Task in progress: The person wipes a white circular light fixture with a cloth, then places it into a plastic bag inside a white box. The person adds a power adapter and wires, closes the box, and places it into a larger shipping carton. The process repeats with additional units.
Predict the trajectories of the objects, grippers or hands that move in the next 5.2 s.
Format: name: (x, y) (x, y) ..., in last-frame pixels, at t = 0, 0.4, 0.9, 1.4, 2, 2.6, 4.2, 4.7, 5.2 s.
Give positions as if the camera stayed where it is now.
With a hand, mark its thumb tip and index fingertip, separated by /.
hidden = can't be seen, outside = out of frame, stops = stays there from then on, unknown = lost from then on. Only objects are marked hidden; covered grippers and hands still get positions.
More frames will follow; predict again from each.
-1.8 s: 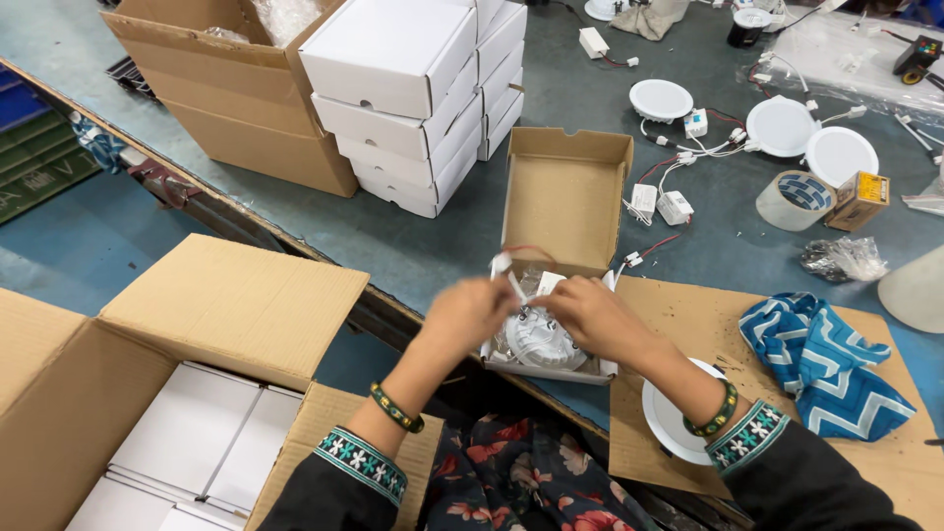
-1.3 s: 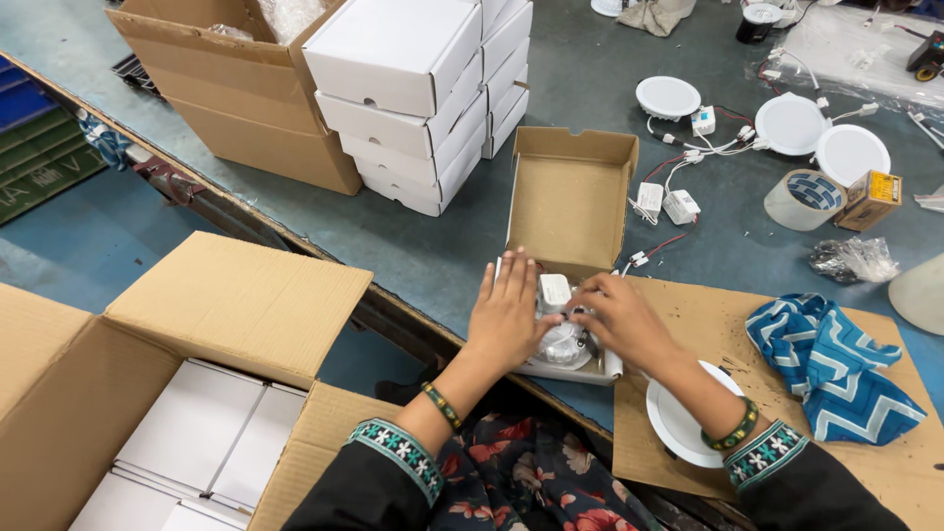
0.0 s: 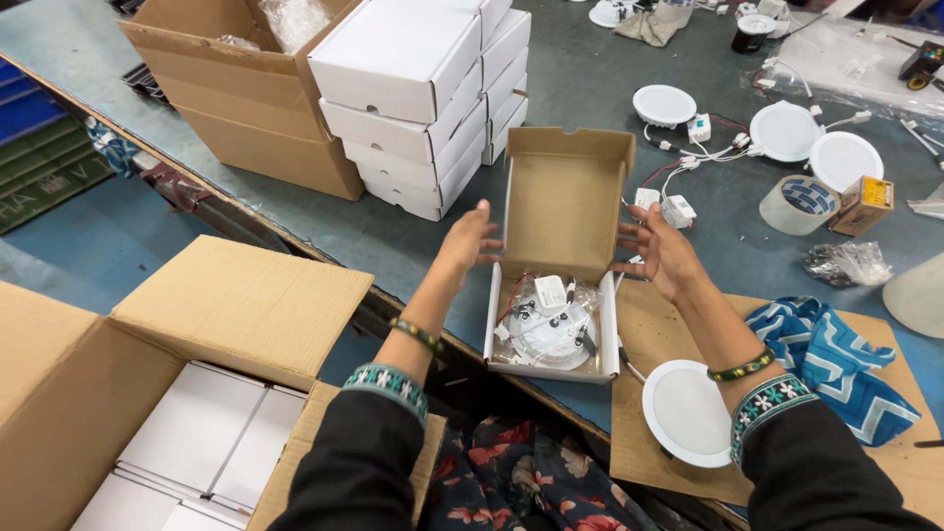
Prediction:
white product box: (556, 295) (560, 302) (553, 310) (554, 316) (557, 313) (551, 301) (568, 329) (563, 319) (572, 331)
left hand: (483, 201)/(486, 206) (487, 229)/(504, 247) (498, 333)/(501, 300) (507, 367)/(501, 361) (569, 373)/(577, 346) (544, 308)/(542, 297) (499, 387)/(494, 378) (507, 388)/(502, 375) (512, 399)/(510, 379)
right hand: (656, 204)/(625, 209) (662, 251)/(610, 241) (621, 345)/(618, 314) (614, 378)/(609, 365) (631, 289)/(636, 279) (620, 301)/(624, 291) (620, 376)/(633, 338) unknown

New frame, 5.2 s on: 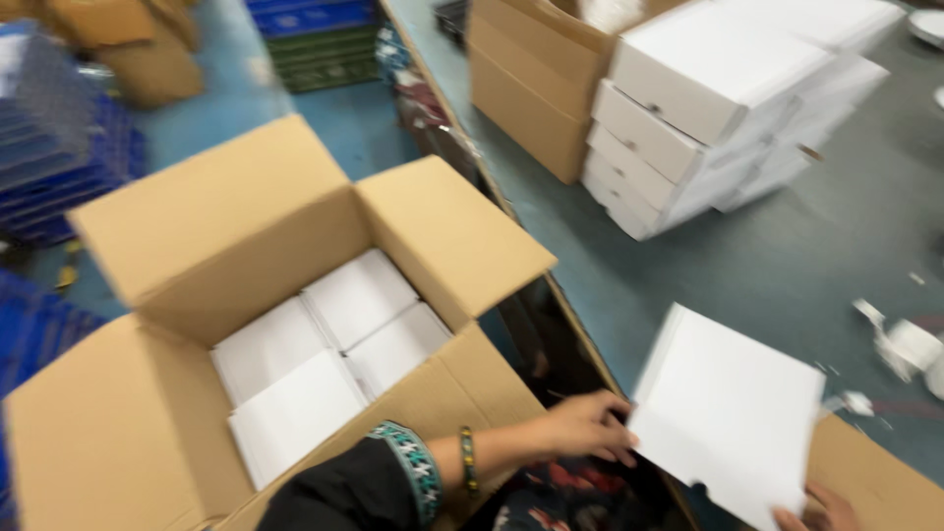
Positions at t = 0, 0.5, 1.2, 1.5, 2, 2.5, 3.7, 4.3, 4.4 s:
white product box: (727, 413) (718, 407) (721, 394) (724, 389) (726, 377) (856, 266) outside stops
left hand: (632, 436)/(633, 416) (629, 424)/(621, 418) (623, 430)/(662, 374) (625, 420)/(660, 378) (671, 380)/(654, 335) (617, 389)/(645, 320) (543, 448)/(553, 404) (474, 339)/(481, 314) (418, 325)/(412, 302)

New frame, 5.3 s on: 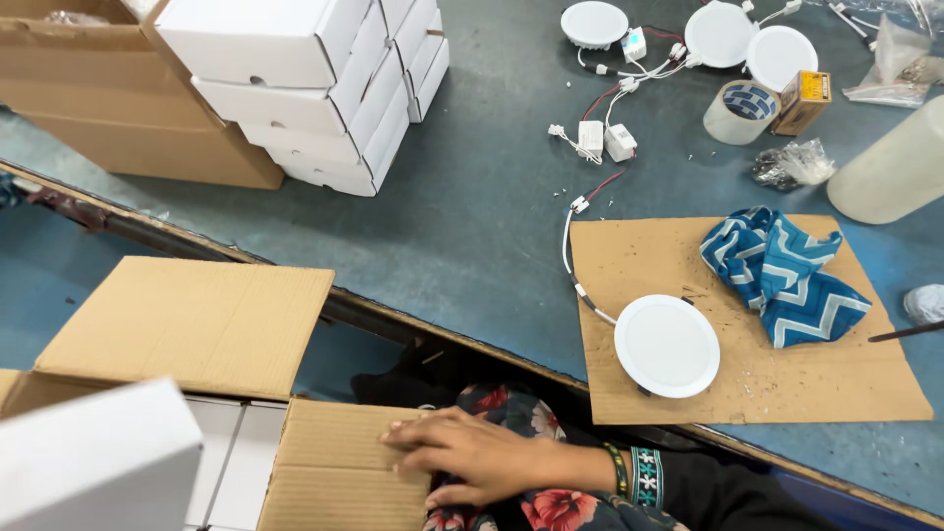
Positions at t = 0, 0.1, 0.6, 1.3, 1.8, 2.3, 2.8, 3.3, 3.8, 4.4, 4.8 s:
white product box: hidden (135, 413) (457, 265) (464, 236) (477, 217) (472, 216) (472, 206) stops
clear plastic bag: hidden hidden hidden (476, 250) (476, 250) (476, 250) (476, 250) (482, 259) (493, 239) (500, 272) (523, 298)
right hand: (429, 503)/(403, 458) (439, 465)/(429, 404) (504, 377)/(523, 315) (523, 180)/(554, 110) (534, 72)/(530, 70) (563, 123)/(525, 91) (754, 254)/(809, 198) (660, 277)/(675, 231) (537, 280)/(574, 203) (547, 266)/(544, 249) (580, 263)/(572, 264)

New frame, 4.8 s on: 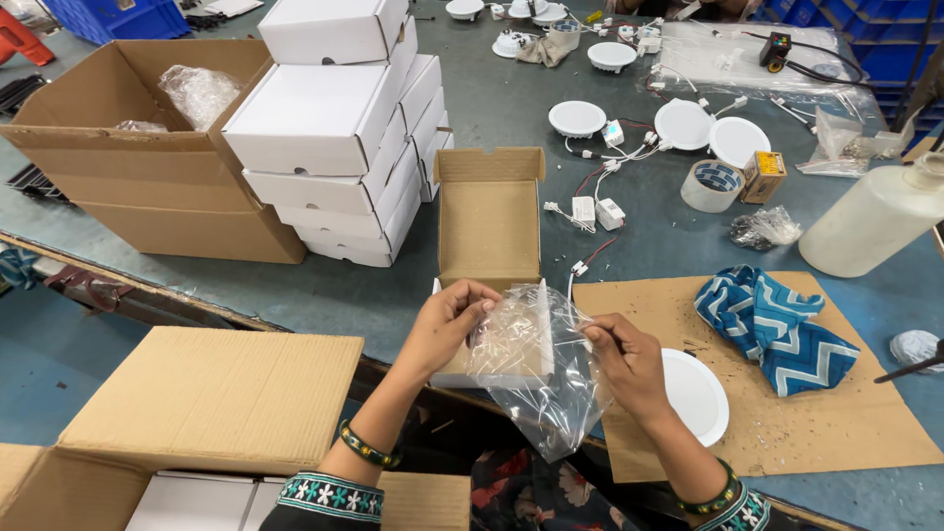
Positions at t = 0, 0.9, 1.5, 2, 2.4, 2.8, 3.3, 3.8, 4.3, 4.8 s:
round white light fixture: (684, 398) (684, 398) (684, 398) (684, 398) (684, 398) (684, 398) (664, 394) (651, 390) (689, 309) (534, 405)
clear plastic bag: (538, 366) (536, 371) (553, 362) (516, 353) (470, 314) (482, 327) (461, 340) (438, 329) (466, 327) (492, 302)
left hand: (491, 305)/(497, 304) (504, 321)/(510, 311) (491, 312)/(521, 315) (481, 291)/(494, 295) (523, 334)/(523, 308) (512, 339)/(515, 324) (500, 341)/(492, 329) (462, 327)/(460, 321) (464, 315)/(455, 302) (500, 288)/(483, 275)
right hand: (588, 332)/(581, 332) (573, 332)/(572, 325) (605, 324)/(606, 316) (554, 312)/(560, 297) (531, 354)/(527, 346) (544, 361)/(546, 368) (652, 369)/(665, 336) (637, 355)/(643, 351) (710, 324)/(662, 311) (554, 415)/(557, 359)

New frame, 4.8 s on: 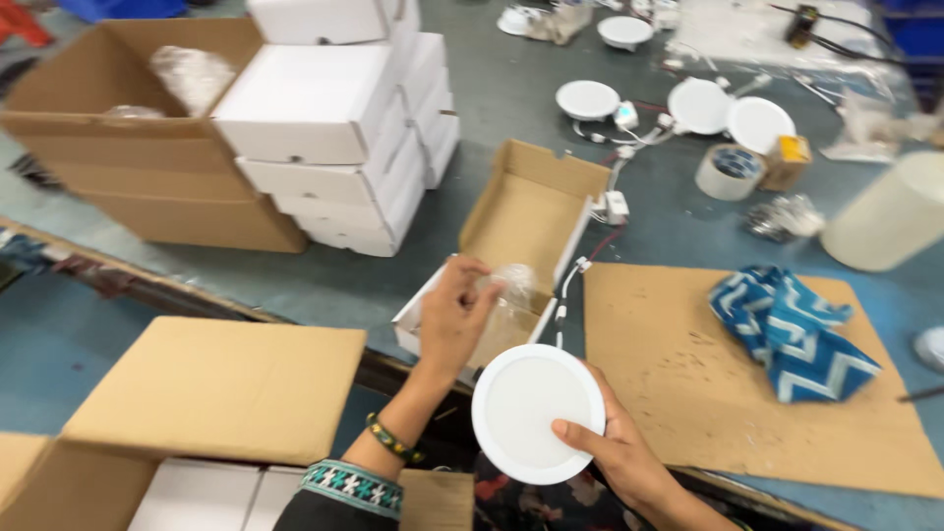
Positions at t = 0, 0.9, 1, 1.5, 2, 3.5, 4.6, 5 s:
round white light fixture: (538, 413) (565, 350) (559, 349) (556, 333) (524, 340) (631, 381) (570, 298) (481, 319)
clear plastic bag: (494, 302) (463, 325) (462, 310) (455, 294) (456, 309) (660, 389) (589, 298) (486, 311)
left hand: (503, 287)/(485, 274) (514, 298)/(511, 298) (525, 300)/(522, 294) (536, 312)/(546, 293) (547, 332)/(560, 312) (573, 341)/(564, 350) (456, 288)/(446, 267) (423, 300)/(433, 296)
right hand: (559, 420)/(563, 359) (565, 373)/(582, 323) (555, 375)/(575, 325) (553, 367)/(563, 315) (543, 374)/(543, 331) (635, 357)/(584, 329) (569, 332)/(577, 288) (501, 359)/(500, 306)

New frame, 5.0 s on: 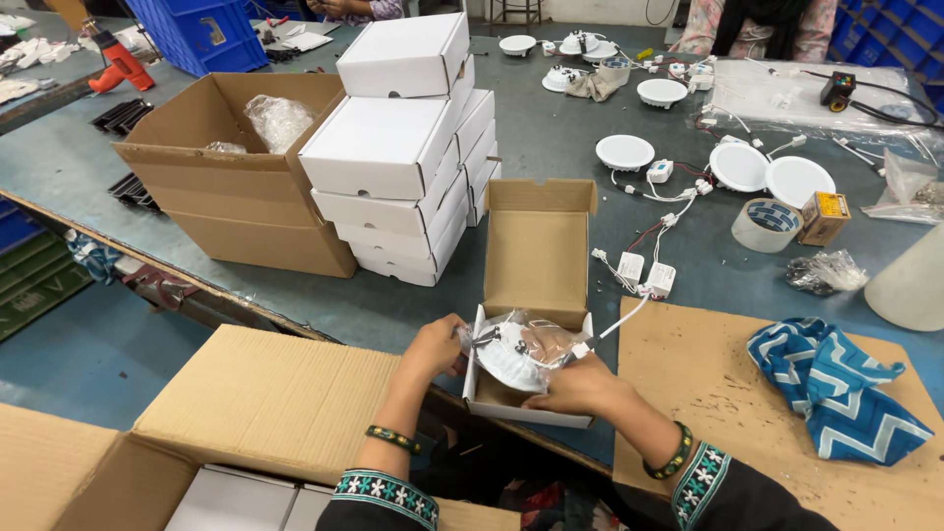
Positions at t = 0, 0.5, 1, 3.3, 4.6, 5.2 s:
white product box: (534, 324) (544, 316) (537, 305) (549, 304) stops
round white light fixture: (516, 357) (560, 319) (551, 328) (595, 369) (538, 356) (538, 356)
clear plastic bag: (519, 351) (560, 320) (543, 327) (594, 372) (539, 354) (539, 354)
white power adapter with wires: (659, 279) (659, 279) (659, 279) (662, 258) (520, 311) (501, 324)
left hand: (458, 334)/(468, 331) (503, 345)/(484, 319) (505, 352)/(490, 320) (599, 408)/(612, 381) (518, 329)/(517, 304) (499, 339)/(504, 313)
right hand: (530, 400)/(532, 348) (573, 337)/(577, 318) (579, 378)/(577, 371) (690, 333)/(683, 318) (587, 283)/(583, 270) (569, 346)/(569, 315)

